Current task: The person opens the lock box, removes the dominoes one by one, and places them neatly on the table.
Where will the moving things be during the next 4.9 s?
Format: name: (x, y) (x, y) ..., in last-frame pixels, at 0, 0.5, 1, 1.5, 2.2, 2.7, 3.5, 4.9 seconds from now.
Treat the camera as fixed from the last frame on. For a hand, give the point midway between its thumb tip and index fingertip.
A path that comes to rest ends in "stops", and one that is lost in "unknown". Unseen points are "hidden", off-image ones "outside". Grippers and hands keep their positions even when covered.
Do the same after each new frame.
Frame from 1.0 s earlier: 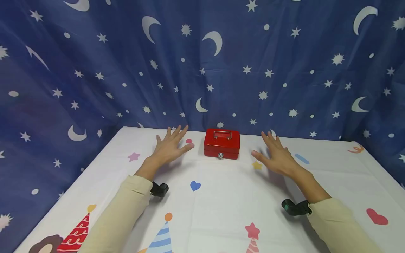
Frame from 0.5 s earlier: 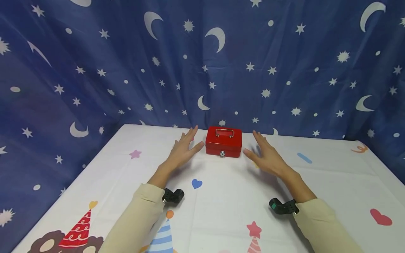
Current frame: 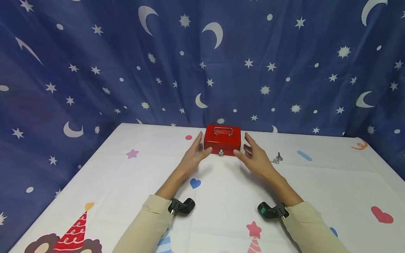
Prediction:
red metal lock box: (223, 140) (223, 140) (223, 142) (224, 145) (225, 150) (225, 154) (225, 159) (226, 159)
left hand: (206, 139) (208, 145) (207, 148) (206, 151) (206, 156) (205, 161) (204, 169) (206, 158)
right hand: (239, 142) (237, 145) (238, 146) (239, 150) (242, 156) (243, 158) (245, 163) (240, 159)

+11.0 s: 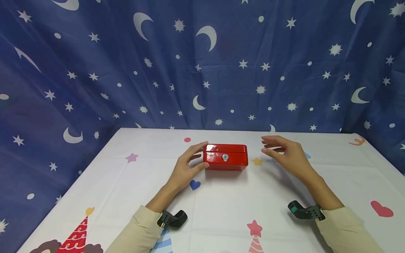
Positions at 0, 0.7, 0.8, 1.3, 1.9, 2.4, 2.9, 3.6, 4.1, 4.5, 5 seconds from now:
small silver keys on a ring: (277, 156) (277, 156) (277, 156) (276, 159) (274, 160) (274, 160) (273, 161) (273, 146) (267, 141) (261, 131) (238, 143)
right hand: (262, 144) (273, 155) (274, 157) (275, 159) (278, 160) (275, 161) (276, 162) (274, 147) (268, 141) (262, 131) (244, 143)

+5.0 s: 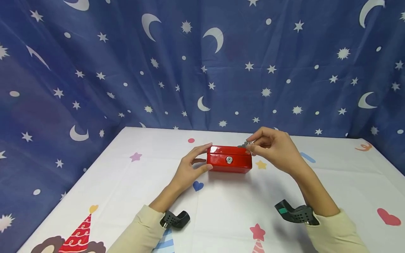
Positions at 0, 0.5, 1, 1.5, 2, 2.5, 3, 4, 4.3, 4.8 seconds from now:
small silver keys on a ring: (246, 145) (240, 154) (236, 158) (235, 159) (233, 159) stops
right hand: (248, 145) (240, 155) (236, 158) (233, 159) (230, 160) (229, 160) (229, 161) stops

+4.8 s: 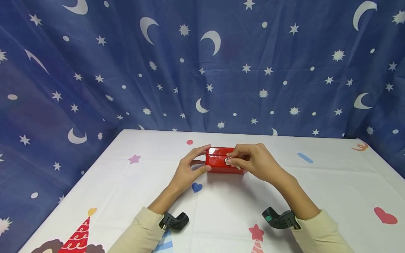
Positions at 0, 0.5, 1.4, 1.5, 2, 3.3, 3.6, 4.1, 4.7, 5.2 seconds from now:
red metal lock box: (227, 160) (227, 160) (227, 160) (227, 160) (227, 160) (226, 161) (226, 161) (228, 161) (228, 168) (229, 167)
small silver keys on a ring: (230, 162) (231, 162) (228, 165) (228, 165) (227, 165) (225, 165) (227, 166) (228, 165) (227, 178) (228, 184)
right hand: (229, 163) (230, 161) (227, 163) (227, 164) (228, 164) (230, 164) (230, 164) (241, 159) (242, 168) (242, 171)

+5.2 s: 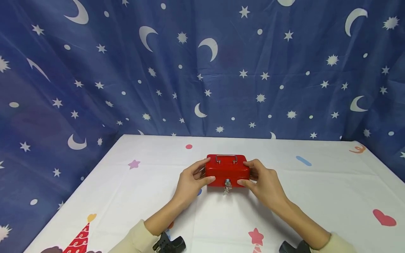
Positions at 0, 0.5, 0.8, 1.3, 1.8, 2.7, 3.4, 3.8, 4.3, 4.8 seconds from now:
red metal lock box: (227, 171) (229, 163) (228, 160) (227, 157) (227, 157) (226, 159) stops
small silver keys on a ring: (227, 187) (229, 181) (229, 178) (227, 176) (227, 175) (225, 179) stops
left hand: (212, 168) (215, 162) (214, 159) (213, 155) (213, 155) (212, 158) (210, 159) (210, 159) (209, 157) (209, 156)
right hand: (241, 174) (242, 167) (241, 164) (238, 161) (238, 161) (239, 165) (242, 166) (242, 166) (241, 164) (242, 162)

